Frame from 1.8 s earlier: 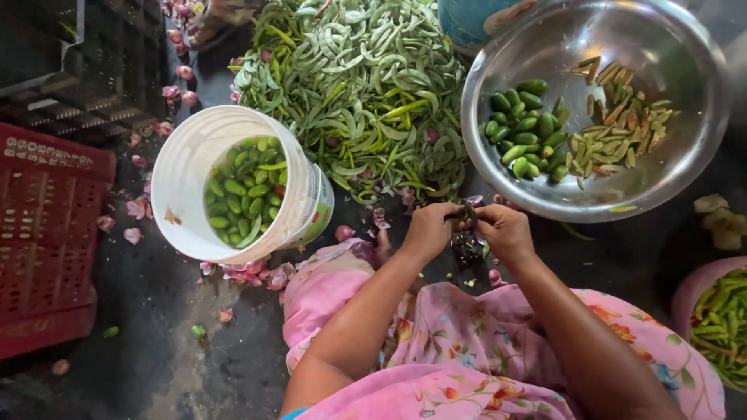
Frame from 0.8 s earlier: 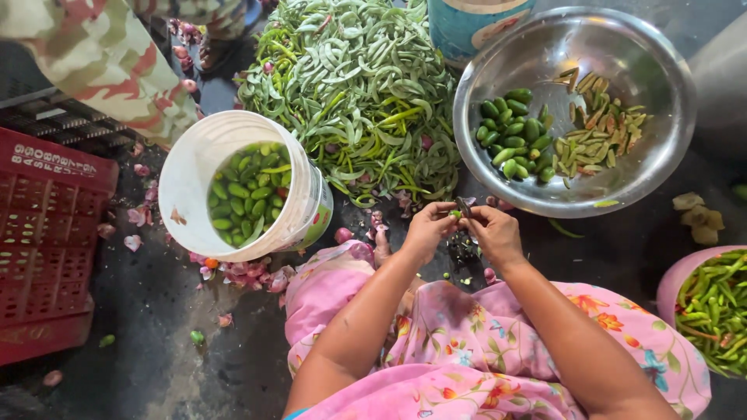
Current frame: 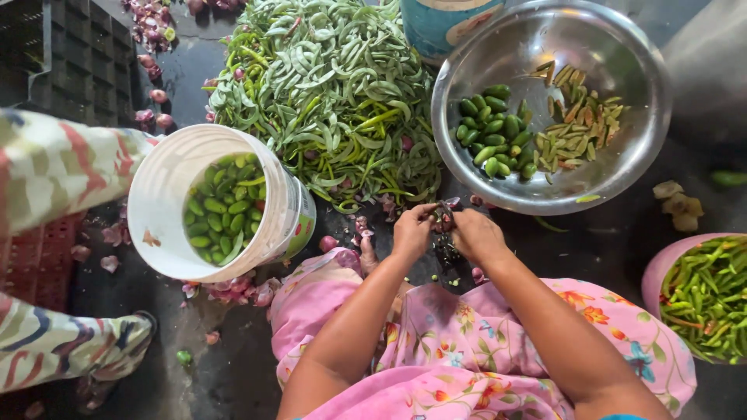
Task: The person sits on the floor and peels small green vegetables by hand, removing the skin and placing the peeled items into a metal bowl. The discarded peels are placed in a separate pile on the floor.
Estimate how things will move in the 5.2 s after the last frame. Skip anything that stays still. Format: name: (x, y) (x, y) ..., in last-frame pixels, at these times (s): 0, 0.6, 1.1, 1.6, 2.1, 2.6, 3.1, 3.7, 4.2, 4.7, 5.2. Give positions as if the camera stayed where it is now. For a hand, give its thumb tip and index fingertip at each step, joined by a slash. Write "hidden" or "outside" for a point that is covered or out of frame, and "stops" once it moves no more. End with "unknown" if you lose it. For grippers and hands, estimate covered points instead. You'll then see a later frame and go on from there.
green ivy gourd pieces: (442, 216) (449, 215) (450, 214) (441, 214) (456, 203) (456, 202) (457, 202) (446, 209) (448, 212) (447, 218) (447, 211)
left hand: (433, 217)/(435, 205) (444, 220)/(445, 209) (443, 216)/(445, 207) (433, 213)/(434, 209) (451, 211)/(451, 208) (448, 207)/(448, 204) (447, 209)/(448, 202) (440, 209)/(440, 207) (431, 219)/(441, 211) (446, 222)/(450, 216) (438, 217)/(435, 202)
right hand: (453, 230)/(453, 222) (456, 218)/(452, 210) (452, 218)/(448, 213) (447, 215)/(443, 206) (461, 213)/(463, 199) (462, 209)/(464, 203) (464, 208)/(465, 202) (447, 212)/(446, 210) (450, 217)/(453, 211) (460, 220)/(457, 215) (454, 216)/(451, 211)

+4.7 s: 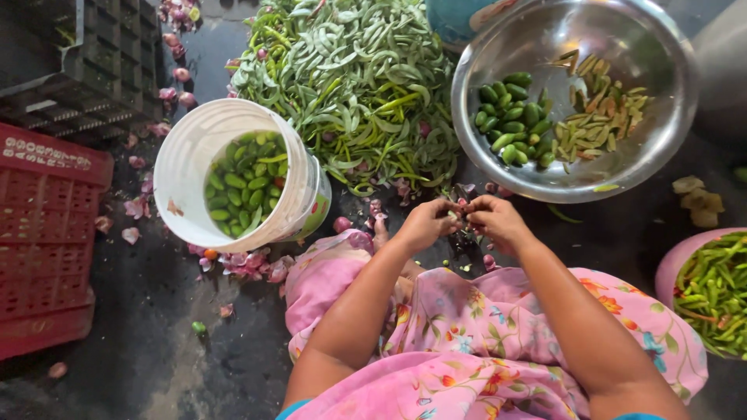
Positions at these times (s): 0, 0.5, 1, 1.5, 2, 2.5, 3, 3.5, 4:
green ivy gourd pieces: (456, 213) (457, 207) (458, 203) (452, 202) (458, 205) (450, 205) (614, 126) hidden hidden
left hand: (455, 218)/(459, 212) (447, 212)/(445, 197) (450, 207)/(453, 199) (445, 204)/(446, 202) (451, 207)/(451, 203) (445, 208)/(445, 205) (449, 209)/(445, 206) (459, 217)/(444, 211) (459, 220)/(444, 212)
right hand: (469, 217)/(466, 211) (463, 212)/(460, 206) (464, 208)/(459, 204) (458, 208)/(457, 205) (463, 207)/(460, 198) (452, 209)/(454, 202) (577, 157)/(590, 135) (517, 165)/(528, 130) (524, 166)/(534, 144)

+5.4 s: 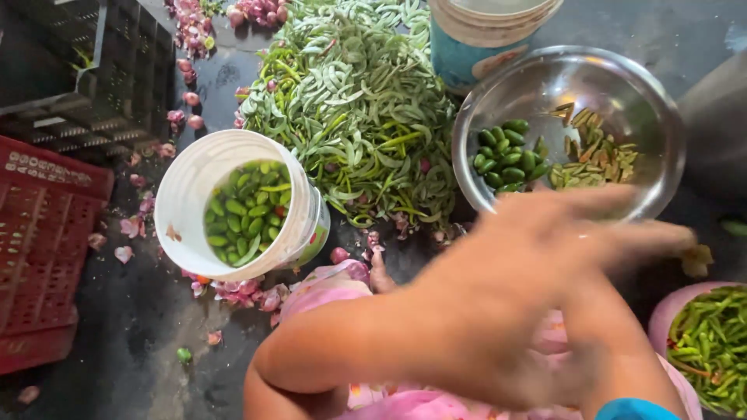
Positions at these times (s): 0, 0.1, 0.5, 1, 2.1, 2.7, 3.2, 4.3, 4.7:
ivy gourd with orange flesh: hidden hidden (524, 210) (457, 260) (465, 250) (461, 242) (453, 235) (457, 236) (449, 232)
small green ivy gourd: hidden hidden hidden (475, 271) (441, 246) (446, 245) (440, 239) (439, 237) (434, 234)
left hand: (559, 337)/(597, 262) (507, 285)/(513, 221) (442, 241)/(458, 240) (445, 251)/(462, 253) (460, 255)/(464, 245) (460, 251)/(458, 233) (451, 243)/(447, 231) (454, 241)/(457, 229) (449, 235)/(446, 225)
right hand: (521, 211)/(536, 190) (524, 212)/(538, 190) (517, 227)/(524, 205) (472, 277)/(472, 249) (472, 256)/(472, 247) (468, 250)/(466, 241) (463, 240)/(464, 237) (468, 246)/(465, 242) (460, 242)/(463, 240)

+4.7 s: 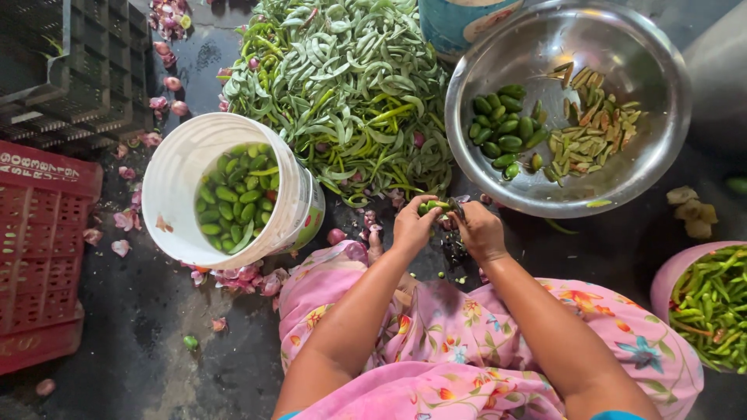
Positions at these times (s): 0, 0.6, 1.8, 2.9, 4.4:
ivy gourd with orange flesh: (439, 205) (457, 215) (450, 210) (446, 204) (453, 209)
small green ivy gourd: (424, 209) (437, 217) (430, 214) (416, 219) (433, 210)
left hand: (439, 208)/(436, 198) (452, 226)/(451, 207) (446, 214)/(443, 211) (417, 192)/(427, 185) (446, 213)/(446, 203)
right hand: (450, 214)/(453, 212) (464, 223)/(462, 211) (456, 213)/(451, 208) (472, 201)/(460, 194) (459, 214)/(454, 208)

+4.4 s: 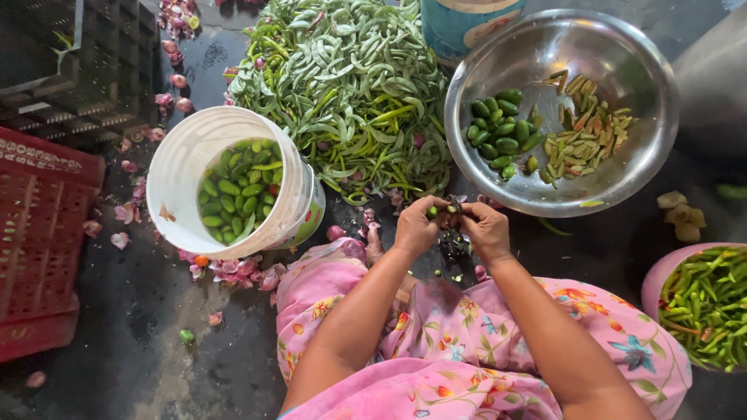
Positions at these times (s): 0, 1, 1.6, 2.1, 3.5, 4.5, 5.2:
right hand: (457, 215)/(453, 210) (464, 207)/(461, 205) (459, 217)/(454, 209) (457, 212)/(452, 210) (455, 231)/(456, 218) (461, 223)/(455, 216) (451, 218)/(450, 217)

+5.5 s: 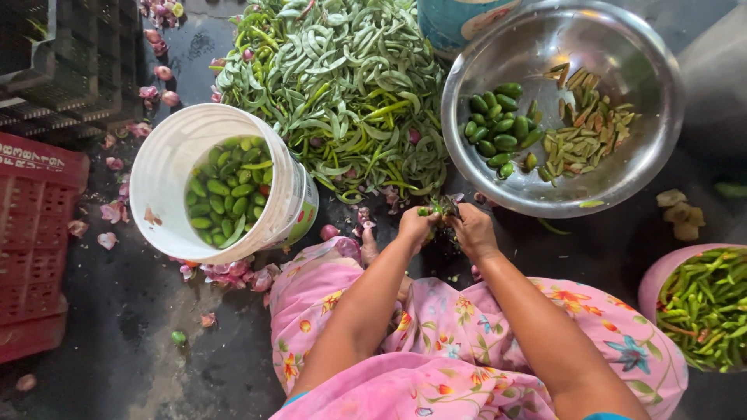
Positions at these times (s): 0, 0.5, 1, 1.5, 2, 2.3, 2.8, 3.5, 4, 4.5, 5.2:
ivy gourd with orange flesh: (444, 207) (449, 208) (446, 209) (444, 207) (450, 207) (447, 206) (447, 207) (567, 162) stops
small green ivy gourd: (424, 211) (428, 211) (425, 213) (421, 210) (430, 214) (428, 211) (427, 214) (444, 225) (450, 218) (448, 216) (442, 206)
left hand: (439, 213)/(436, 211) (442, 216)/(445, 205) (442, 214)/(443, 208) (438, 211)/(435, 206) (443, 214)/(443, 207) (441, 212)/(441, 208) (440, 219)/(436, 214) (453, 239)/(447, 219) (449, 230)/(448, 210) (445, 224)/(443, 208) (442, 209)/(441, 200)
right hand: (446, 215)/(450, 212) (454, 216)/(449, 209) (450, 213)/(448, 207) (449, 217)/(449, 215) (455, 214)/(451, 206) (454, 214)/(450, 207) (442, 220)/(445, 211) (491, 215)/(488, 208) (457, 222)/(455, 214) stops

